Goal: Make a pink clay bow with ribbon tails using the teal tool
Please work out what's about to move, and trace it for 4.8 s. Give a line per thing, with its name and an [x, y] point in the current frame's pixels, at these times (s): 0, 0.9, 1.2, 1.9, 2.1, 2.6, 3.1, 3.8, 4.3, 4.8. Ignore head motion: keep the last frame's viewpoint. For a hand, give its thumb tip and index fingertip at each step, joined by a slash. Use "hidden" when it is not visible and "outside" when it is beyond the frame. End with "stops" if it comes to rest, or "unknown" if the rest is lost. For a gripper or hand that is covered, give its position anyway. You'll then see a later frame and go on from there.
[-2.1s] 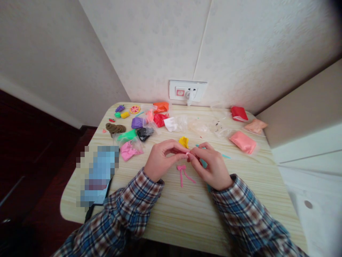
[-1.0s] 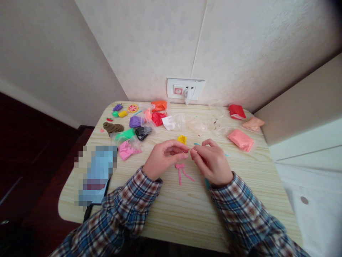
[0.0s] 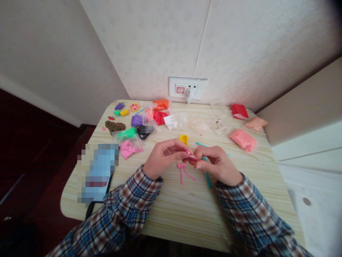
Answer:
small piece of pink clay: [191, 156] [190, 154] [190, 155] [185, 151] [185, 153] [184, 148] [189, 154] [191, 152] [191, 150] [192, 147]
left hand: [194, 155]/[190, 155] [194, 153]/[192, 155] [195, 160]/[192, 157] [191, 153]/[185, 150] [190, 153]/[185, 153] [188, 150]/[189, 147] [191, 152]/[191, 137] [193, 154]/[192, 143] [190, 154]/[185, 148] [192, 153]/[189, 143]
right hand: [192, 165]/[200, 170] [194, 155]/[192, 156] [195, 158]/[188, 156] [201, 155]/[192, 149] [202, 154]/[193, 150] [201, 152]/[193, 148] [184, 156]/[185, 149] [190, 152]/[194, 154] [184, 155]/[190, 153] [192, 151]/[193, 159]

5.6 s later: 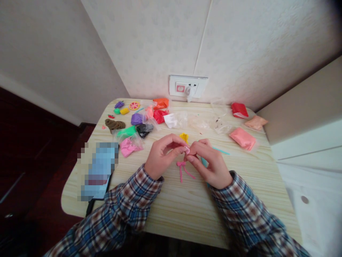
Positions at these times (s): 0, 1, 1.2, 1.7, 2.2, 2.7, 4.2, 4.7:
small piece of pink clay: [187, 151] [190, 153] [189, 151] [181, 148] [183, 145] [181, 148] [182, 144] [177, 144]
left hand: [189, 148]/[187, 150] [194, 154]/[190, 153] [193, 153]/[193, 152] [188, 150]/[187, 146] [187, 150]/[189, 144] [188, 150]/[184, 152] [185, 144]/[187, 143] [183, 146]/[183, 140]
right hand: [187, 157]/[187, 163] [191, 155]/[191, 155] [189, 154]/[192, 151] [201, 146]/[200, 143] [201, 145]/[197, 144] [191, 153]/[184, 145] [199, 147]/[188, 138] [201, 145]/[191, 137]

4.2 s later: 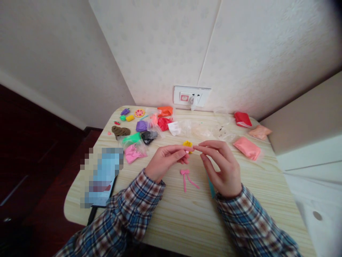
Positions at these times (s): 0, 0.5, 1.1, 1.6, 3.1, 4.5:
small piece of pink clay: [187, 152] [182, 152] [182, 152] [178, 153] hidden [182, 148]
left hand: [190, 153]/[192, 151] [188, 154]/[187, 149] [188, 153]/[185, 153] [188, 156]/[186, 153] [194, 160]/[192, 159] [185, 147]/[188, 150]
right hand: [203, 156]/[193, 147] [206, 153]/[196, 146] [206, 155]/[193, 148] [206, 155]/[193, 149] [196, 163]/[186, 159] [207, 157]/[195, 152]

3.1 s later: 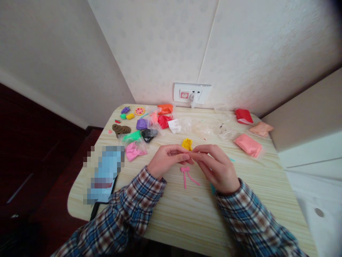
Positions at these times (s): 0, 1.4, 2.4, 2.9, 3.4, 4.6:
small piece of pink clay: hidden [182, 145] [193, 162] [188, 157] [192, 157] [190, 160]
left hand: [194, 156]/[192, 156] [184, 144]/[188, 147] [196, 162]/[189, 157] [194, 157]/[188, 156] [196, 160]/[192, 159] [195, 160]/[181, 154]
right hand: [195, 160]/[186, 156] [206, 154]/[195, 149] [194, 162]/[193, 165] [191, 161]/[189, 159] [191, 159]/[192, 156] [194, 162]/[193, 163]

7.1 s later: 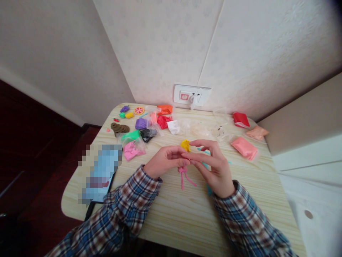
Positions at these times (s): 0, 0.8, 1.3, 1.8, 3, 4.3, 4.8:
left hand: [194, 164]/[189, 161] [193, 159]/[183, 160] [192, 165]/[187, 153] [192, 165]/[183, 153] [191, 162]/[186, 153] [195, 160]/[190, 158] [193, 157]/[189, 158]
right hand: [192, 160]/[183, 156] [196, 159]/[187, 153] [193, 161]/[190, 155] [191, 162]/[190, 161] [190, 164]/[190, 163] [195, 158]/[194, 156] [197, 158]/[196, 157]

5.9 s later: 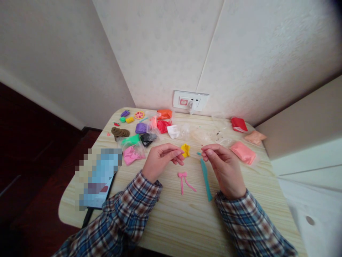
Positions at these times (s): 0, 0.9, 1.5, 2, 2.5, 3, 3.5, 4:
small piece of pink clay: [182, 151] [179, 154] [175, 154] [177, 154] [179, 154] [186, 157] [183, 159] [183, 155]
left hand: [184, 152]/[183, 154] [184, 154]/[173, 159] [179, 146]/[171, 150] [177, 144]/[188, 151] [184, 154]/[179, 157] [186, 160]/[189, 155] [189, 161]/[183, 158] [186, 156]/[184, 155]
right hand: [206, 150]/[203, 149] [209, 150]/[210, 159] [206, 151]/[207, 157] [207, 150]/[205, 153] [204, 153]/[204, 153] [200, 157]/[200, 156] stops

